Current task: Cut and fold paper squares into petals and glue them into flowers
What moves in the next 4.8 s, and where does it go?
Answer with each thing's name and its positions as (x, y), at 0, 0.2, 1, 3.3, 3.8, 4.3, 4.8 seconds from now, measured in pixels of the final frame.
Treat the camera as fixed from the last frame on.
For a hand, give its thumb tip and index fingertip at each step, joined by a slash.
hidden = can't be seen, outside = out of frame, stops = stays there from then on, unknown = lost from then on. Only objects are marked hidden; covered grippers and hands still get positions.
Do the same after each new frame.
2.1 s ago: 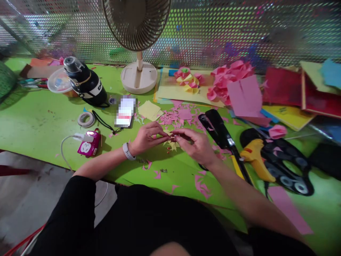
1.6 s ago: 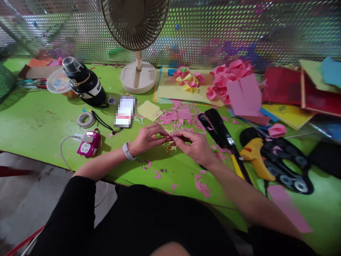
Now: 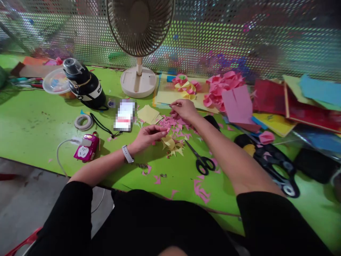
small pink paper piece: hidden hidden hidden hidden (170, 136) (174, 141) (174, 144)
small yellow paper piece: (168, 141) (168, 141) (172, 140) (196, 138) stops
left hand: (167, 135)/(166, 132) (167, 134)/(166, 131) (159, 130)/(159, 129) (159, 127)/(161, 124) (169, 133)/(171, 135) (175, 141)/(176, 140) (178, 149)/(179, 143)
right hand: (170, 107)/(169, 108) (174, 107)/(173, 107) (170, 144)/(175, 143) (191, 111)/(188, 113) (174, 141)/(164, 139) (179, 143)/(178, 144) (177, 143)/(179, 145)

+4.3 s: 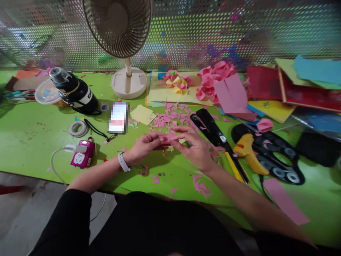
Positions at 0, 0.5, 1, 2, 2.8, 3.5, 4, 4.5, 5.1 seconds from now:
small pink paper piece: (167, 139) (166, 142) (166, 143) (169, 142) (167, 141) (171, 142) (170, 144) (171, 133) (167, 140)
left hand: (167, 139)/(169, 139) (170, 147)/(172, 141) (170, 145)/(173, 144) (170, 144)/(171, 144) (169, 146)/(167, 139) (168, 148)/(168, 138) (166, 149)/(169, 138) (166, 135)/(168, 134) (167, 140)/(167, 144)
right hand: (171, 141)/(171, 142) (170, 142)/(173, 143) (169, 141)/(173, 142) (168, 143)/(172, 148) (167, 143)/(172, 148) (170, 149)/(170, 150) (174, 144)/(175, 147) (172, 140)/(170, 141) (173, 149)/(167, 147)

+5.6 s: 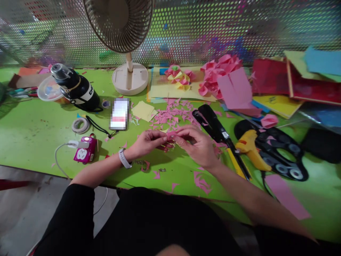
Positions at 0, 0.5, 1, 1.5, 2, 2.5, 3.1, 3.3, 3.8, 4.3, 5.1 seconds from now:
black-handled scissors: (201, 159) (201, 159) (201, 159) (201, 159) (201, 159) (201, 159) (201, 159) (200, 151) (215, 157) (186, 139) (180, 146)
small pink paper piece: (171, 135) (173, 136) (172, 137) (173, 137) (173, 143) (171, 144) (164, 129) (161, 124) (163, 128) (164, 128) (167, 132)
left hand: (171, 140)/(172, 140) (171, 141)/(174, 140) (171, 140)/(174, 141) (170, 141)/(173, 141) (174, 144)/(173, 148) (175, 150)/(174, 155) (166, 132)/(164, 131) (162, 125)/(161, 126) (164, 129)/(162, 130) (164, 128)/(163, 131) (167, 132)/(166, 135)
right hand: (173, 138)/(174, 139) (174, 138)/(176, 140) (174, 139)/(175, 141) (173, 139)/(175, 141) (172, 139)/(182, 149) (173, 141)/(181, 151) (203, 140)/(205, 142) (203, 157)/(207, 152) (228, 168)/(227, 166) (184, 152)/(191, 146) (177, 155)/(181, 150)

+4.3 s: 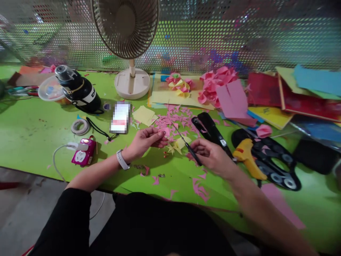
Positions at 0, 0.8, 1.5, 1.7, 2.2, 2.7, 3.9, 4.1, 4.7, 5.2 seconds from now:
black-handled scissors: (188, 146) (181, 151) (181, 151) (182, 151) (183, 152) (183, 153) (183, 154) (183, 154) (184, 154) (199, 141)
small pink paper piece: (165, 133) (168, 137) (168, 138) (167, 139) (169, 141) (169, 143) (169, 145) (169, 145) (169, 145) (166, 142)
left hand: (165, 133)/(164, 136) (169, 138)/(167, 140) (168, 137)/(167, 139) (168, 136)/(167, 138) (169, 140)/(168, 141) (170, 141)/(169, 143) (171, 144)/(171, 145) (172, 144)/(171, 145) (170, 144)/(169, 145) (165, 136)/(166, 141)
right hand: (184, 158)/(191, 152) (177, 161)/(181, 156) (177, 160)/(185, 158) (178, 160)/(186, 159) (179, 162)/(187, 160) (181, 163)/(187, 160) (180, 163)/(187, 161) (180, 164)/(186, 161) (181, 165)/(189, 162) (196, 142)/(205, 143)

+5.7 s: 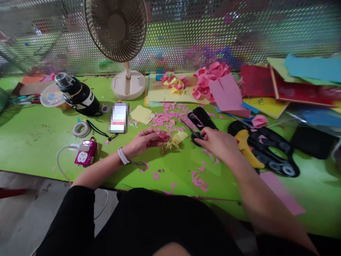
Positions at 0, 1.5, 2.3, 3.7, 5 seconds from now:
small pink paper piece: (163, 136) (185, 165) (174, 156) (178, 128) (167, 135)
small yellow paper piece: (180, 137) (180, 137) (180, 137) (173, 134) (165, 132)
left hand: (161, 133)/(164, 134) (167, 140)/(168, 139) (175, 156)/(177, 150) (170, 144)/(171, 133) (163, 135)/(165, 133)
right hand: (195, 139)/(201, 138) (185, 166)/(187, 169) (179, 160)/(175, 156) (179, 131)/(184, 133) (169, 138)/(174, 138)

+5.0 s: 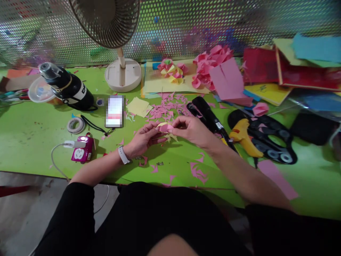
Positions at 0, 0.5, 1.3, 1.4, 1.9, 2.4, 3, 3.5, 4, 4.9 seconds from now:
black stapler: (204, 114) (204, 114) (204, 114) (204, 114) (204, 114) (204, 114) (204, 114) (199, 106) (172, 122) (177, 121)
small pink paper piece: (165, 128) (166, 128) (166, 129) (166, 130) (164, 128) (167, 132) (156, 120) (148, 112) (156, 116) (151, 111)
small yellow paper piece: (163, 124) (163, 125) (161, 128) (161, 128) (163, 125) (167, 129) (159, 120) (150, 112) (156, 120) (152, 109)
left hand: (160, 128)/(162, 126) (161, 129)/(162, 126) (164, 132)/(163, 127) (164, 133)/(163, 127) (162, 130)/(161, 122) (165, 134)/(163, 136) (155, 123)/(152, 125) (146, 115)/(143, 117) (155, 119)/(151, 121) (151, 113)/(147, 115)
right hand: (166, 131)/(172, 130) (167, 130)/(173, 131) (166, 132)/(171, 132) (165, 132)/(171, 133) (165, 130)/(171, 132) (167, 134)/(175, 137) (200, 110)/(206, 104) (195, 114)/(192, 106) (176, 126)/(168, 119) (182, 126)/(178, 118)

